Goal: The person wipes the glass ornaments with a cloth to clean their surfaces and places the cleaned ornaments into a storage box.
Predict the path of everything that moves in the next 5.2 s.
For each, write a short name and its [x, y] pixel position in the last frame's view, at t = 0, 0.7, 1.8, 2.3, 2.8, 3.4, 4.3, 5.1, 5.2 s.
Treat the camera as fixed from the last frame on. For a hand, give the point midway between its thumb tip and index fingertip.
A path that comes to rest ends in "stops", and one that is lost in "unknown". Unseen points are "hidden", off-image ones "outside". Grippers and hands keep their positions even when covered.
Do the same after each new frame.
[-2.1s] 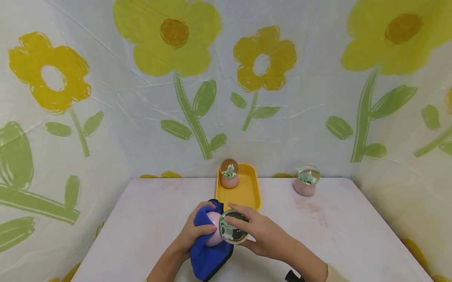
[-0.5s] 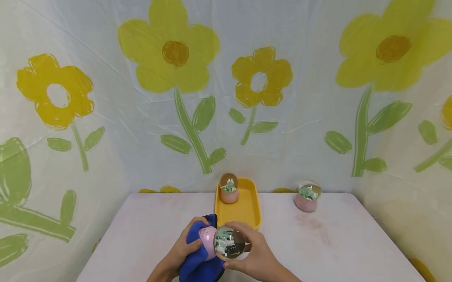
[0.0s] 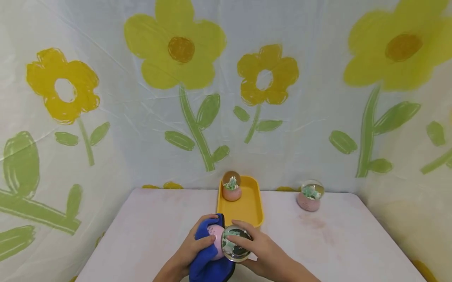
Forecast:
blue cleaning cloth: [208, 260] [209, 259] [201, 269] [205, 270] [210, 266] [213, 267] [213, 269] [211, 262] [208, 258]
snow globe with pink base: [231, 243] [232, 242] [223, 245] [226, 248] [230, 247] [234, 250] [232, 242] [237, 235] [243, 228]
left hand: [223, 225] [225, 235] [216, 234] [217, 237] [222, 240] [228, 236] [227, 236] [225, 233] [221, 234]
right hand: [239, 251] [242, 238] [239, 250] [239, 250] [241, 242] [244, 259] [244, 246] [251, 227] [255, 222]

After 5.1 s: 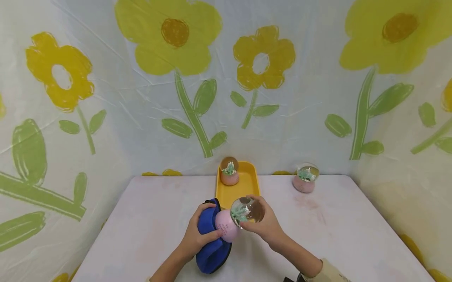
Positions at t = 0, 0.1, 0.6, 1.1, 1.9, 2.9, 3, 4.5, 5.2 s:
blue cleaning cloth: [212, 244] [209, 240] [203, 245] [203, 248] [197, 247] [196, 250] [197, 250] [198, 242] [195, 239]
snow globe with pink base: [237, 218] [243, 211] [250, 189] [247, 180] [245, 176] [246, 180] [246, 182] stops
left hand: [224, 216] [221, 217] [216, 222] [219, 230] [214, 229] [214, 230] [214, 231] [212, 219] [211, 221]
right hand: [250, 209] [254, 205] [258, 179] [253, 170] [251, 166] [250, 171] [251, 173] [311, 157] [319, 181]

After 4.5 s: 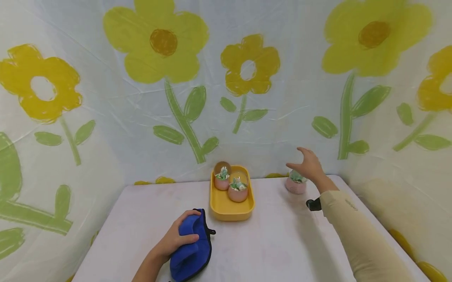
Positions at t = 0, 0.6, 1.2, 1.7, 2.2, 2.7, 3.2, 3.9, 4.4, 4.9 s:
blue cleaning cloth: [192, 247] [189, 244] [192, 247] [194, 249] [191, 248] [198, 244] [198, 241] [202, 234] [201, 240] [200, 246]
snow globe with pink base: [297, 179] [299, 181] [298, 180] [299, 180] [299, 180] [304, 181] [301, 179] [248, 208] [226, 228] [222, 225]
left hand: [206, 224] [205, 225] [207, 225] [210, 227] [210, 225] [213, 219] [213, 216] [212, 209] [215, 209] [215, 212]
right hand: [300, 158] [309, 180] [304, 183] [305, 184] [304, 184] [309, 185] [306, 185] [259, 212] [237, 228] [236, 221]

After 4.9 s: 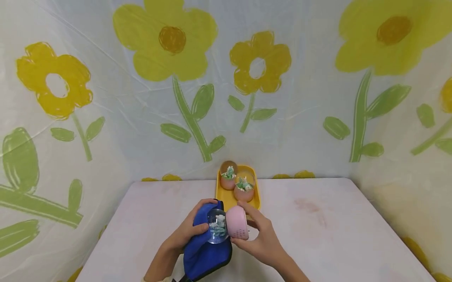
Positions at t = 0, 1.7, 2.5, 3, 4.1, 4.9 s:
blue cleaning cloth: [205, 245] [209, 249] [212, 249] [210, 247] [209, 250] [210, 256]
snow globe with pink base: [227, 225] [229, 236] [231, 237] [232, 234] [231, 233] [230, 239]
left hand: [221, 211] [225, 222] [229, 229] [230, 229] [228, 225] [231, 234]
right hand: [241, 221] [242, 246] [242, 246] [244, 233] [241, 225] [241, 236]

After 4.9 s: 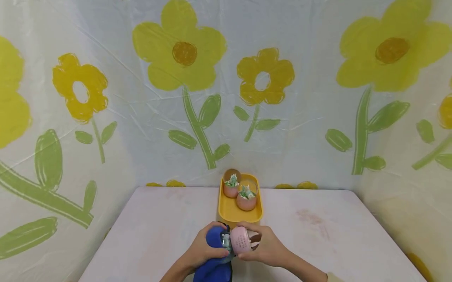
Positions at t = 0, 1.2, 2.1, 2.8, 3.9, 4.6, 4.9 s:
blue cleaning cloth: [213, 260] [216, 254] [214, 243] [214, 245] [207, 247] stops
snow globe with pink base: [234, 243] [235, 243] [235, 243] [234, 245] [228, 234] stops
left hand: [235, 239] [234, 230] [230, 228] [230, 224] [221, 222] [225, 230] [224, 226]
right hand: [245, 240] [244, 253] unknown

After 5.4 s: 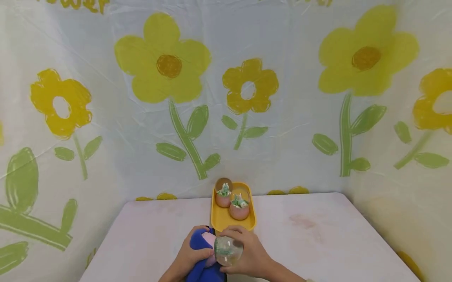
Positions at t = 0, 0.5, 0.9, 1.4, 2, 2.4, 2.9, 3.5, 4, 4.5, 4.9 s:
blue cleaning cloth: [203, 260] [204, 262] [207, 268] [202, 261] [203, 264] [204, 263] [203, 269] [202, 262] [198, 255] stops
snow globe with pink base: [222, 248] [225, 247] [226, 249] [220, 248] [223, 247] [222, 250] [222, 249] [227, 235] [229, 209] [226, 205] [224, 207]
left hand: [219, 237] [219, 238] [220, 238] [218, 241] [220, 240] [219, 238] [216, 239] [210, 232] [204, 228] [201, 228] [200, 228]
right hand: [228, 251] [233, 248] [235, 260] [230, 250] [231, 255] [227, 260] [230, 254] [239, 226] [237, 201] [232, 197] [232, 199]

